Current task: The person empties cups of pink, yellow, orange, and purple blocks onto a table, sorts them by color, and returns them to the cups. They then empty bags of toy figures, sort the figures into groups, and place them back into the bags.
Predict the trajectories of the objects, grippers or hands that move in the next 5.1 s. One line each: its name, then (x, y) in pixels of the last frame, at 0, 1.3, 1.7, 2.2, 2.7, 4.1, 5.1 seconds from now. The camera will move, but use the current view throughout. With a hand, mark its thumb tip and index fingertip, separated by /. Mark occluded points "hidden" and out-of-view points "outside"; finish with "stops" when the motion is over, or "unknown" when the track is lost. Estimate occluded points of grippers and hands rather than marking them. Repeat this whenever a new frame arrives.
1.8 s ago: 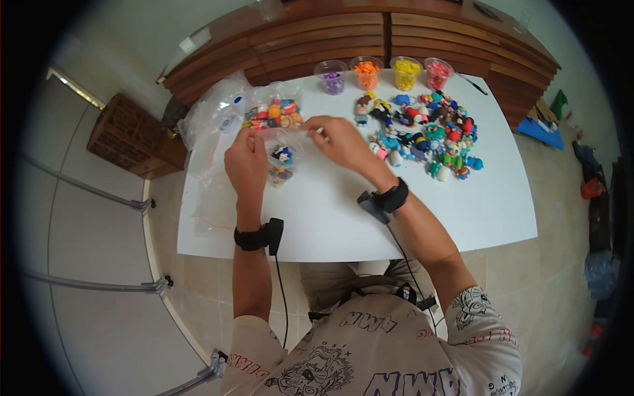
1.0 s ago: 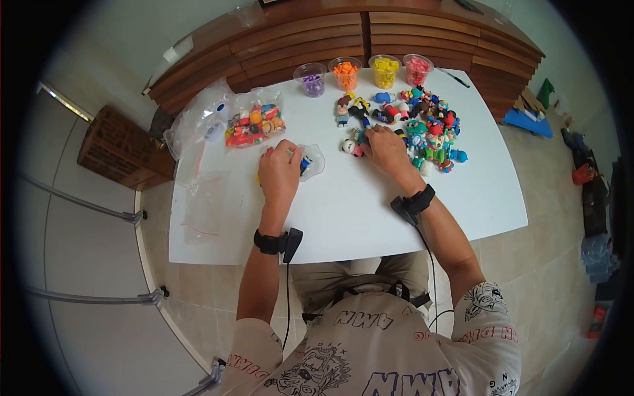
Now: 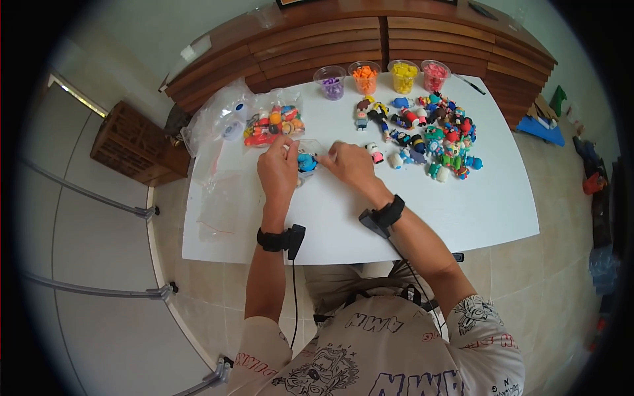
clear zip bag of mostly blue figures: (302, 164) (327, 163) (327, 169) (327, 168) (317, 167) stops
light blue toy figure: (306, 161) (328, 163) hidden hidden hidden hidden hidden
gray-blue and white toy figure: (416, 155) hidden (417, 155) (362, 158) hidden hidden hidden
left hand: (295, 143)/(290, 148) (321, 144)/(316, 146) (344, 159)/(341, 161) (338, 158)/(333, 159) (335, 157)/(331, 160) (333, 162)/(330, 163) (332, 162)/(330, 163)
right hand: (321, 156)/(332, 156) (403, 145)/(404, 142) (424, 162)/(422, 150) (376, 164)/(373, 168) (342, 181)/(341, 177) (450, 137)/(446, 127) (459, 134)/(454, 126)

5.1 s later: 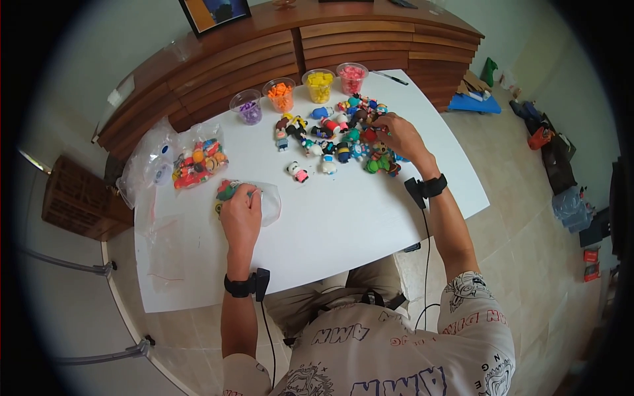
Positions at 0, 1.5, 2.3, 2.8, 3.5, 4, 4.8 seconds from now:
clear zip bag of mostly blue figures: (247, 201) (244, 201) (243, 203) (243, 202) (230, 200) (233, 189) (226, 190)
round blue toy figure: (321, 113) (311, 108) (282, 160) (263, 199) (237, 196) (233, 179) hidden
black and red toy figure: (322, 133) (322, 133) (316, 129) (281, 202) hidden hidden hidden
left hand: (256, 192)/(254, 192) (251, 194)/(248, 195) (248, 195)/(245, 196) (249, 191)/(246, 192) (226, 190)/(223, 189) (214, 180)/(213, 182) (197, 176)/(197, 168)
right hand: (382, 132)/(376, 125) (313, 105)/(311, 111) (322, 132)/(317, 125) (274, 189)/(270, 191) (246, 200)/(253, 192) (249, 165)/(251, 164) (230, 159)/(229, 154)

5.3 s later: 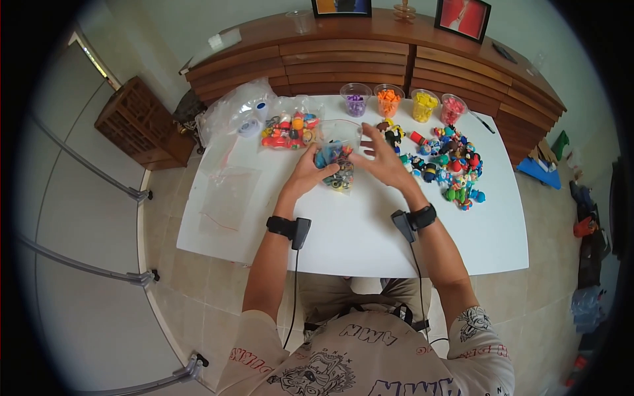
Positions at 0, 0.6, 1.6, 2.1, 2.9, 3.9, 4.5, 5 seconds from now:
clear zip bag of mostly blue figures: (337, 161) (339, 168) (339, 171) (336, 172) (336, 176) (332, 178) (335, 188) (336, 190)
black and red toy figure: hidden hidden hidden hidden (350, 165) (344, 159) (348, 186) (351, 191)
right hand: (352, 150)/(360, 127) (356, 138)/(353, 141) (343, 160)/(351, 147) (346, 156)/(346, 156) (359, 171)/(352, 159) (346, 164)/(352, 157) (358, 194)/(362, 184) (359, 188)/(357, 175)

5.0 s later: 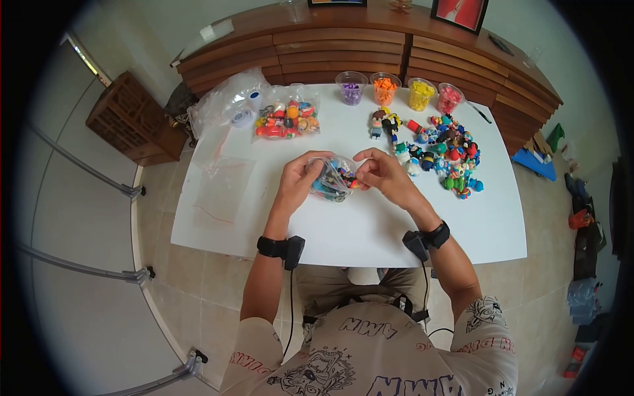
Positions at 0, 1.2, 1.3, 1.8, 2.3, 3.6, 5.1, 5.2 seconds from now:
clear zip bag of mostly blue figures: (334, 178) (338, 167) (339, 166) (338, 165) (333, 165) (332, 164) (270, 135) (269, 132)
left hand: (322, 162)/(331, 157) (314, 141)/(328, 146) (314, 140)/(327, 145) (323, 142)/(327, 142) (310, 137)/(316, 137) (329, 177)/(322, 158) (260, 182)/(242, 164) (264, 173)/(244, 155)
right hand: (358, 176)/(355, 163) (355, 166)/(360, 131) (354, 163)/(358, 139) (357, 143)/(356, 150) (339, 151)/(338, 141) (346, 138)/(340, 142) (276, 107)/(279, 118) (275, 100)/(277, 112)

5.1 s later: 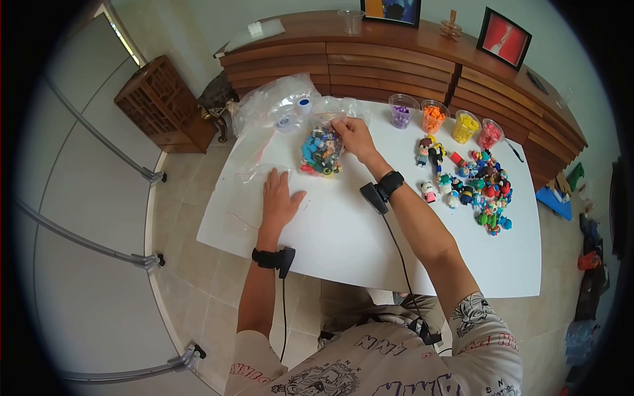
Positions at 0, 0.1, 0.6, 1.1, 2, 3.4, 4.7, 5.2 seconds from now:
clear zip bag of mostly blue figures: (323, 148) (325, 146) (329, 123) (342, 159) (318, 143) stops
clear zip bag of red and orange figures: (325, 148) (325, 148) (341, 136) (328, 135) (328, 145) (346, 133) stops
empty clear zip bag: (254, 201) (254, 201) (254, 201) (254, 201) (254, 201) (408, 193) (379, 206) (378, 201)
left hand: (303, 194)/(286, 172) (310, 185)/(290, 163) (321, 142)/(318, 142) (331, 177)/(326, 173) (304, 166)/(296, 154) (387, 180)/(386, 176) (409, 228)/(401, 224) (401, 219)/(396, 218)
right hand: (332, 119)/(332, 131) (333, 113)/(331, 126) (341, 96)/(338, 108) (353, 128)/(352, 141) (332, 116)/(335, 116) (444, 173)/(434, 168) (410, 213)/(409, 220) (412, 207)/(410, 212)

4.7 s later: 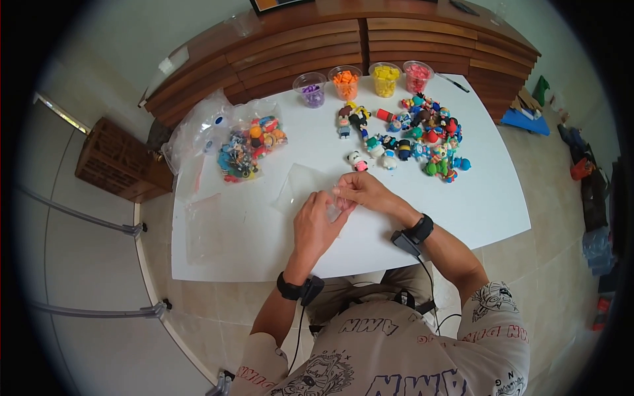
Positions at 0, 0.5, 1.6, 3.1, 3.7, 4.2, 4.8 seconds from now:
empty clear zip bag: (309, 194) (307, 190) (317, 187) (307, 182) stops
left hand: (340, 208)/(330, 207) (331, 201)/(326, 202) (325, 184)/(325, 171) (344, 184)/(334, 153) (327, 178)/(326, 177) (319, 168)/(317, 168) (320, 165)/(315, 168)
right hand: (335, 193)/(339, 200) (337, 186)/(340, 191) (354, 174)/(360, 171) (346, 208)/(333, 165) (351, 197)/(340, 184) (355, 195)/(337, 185) (356, 164)/(357, 151)

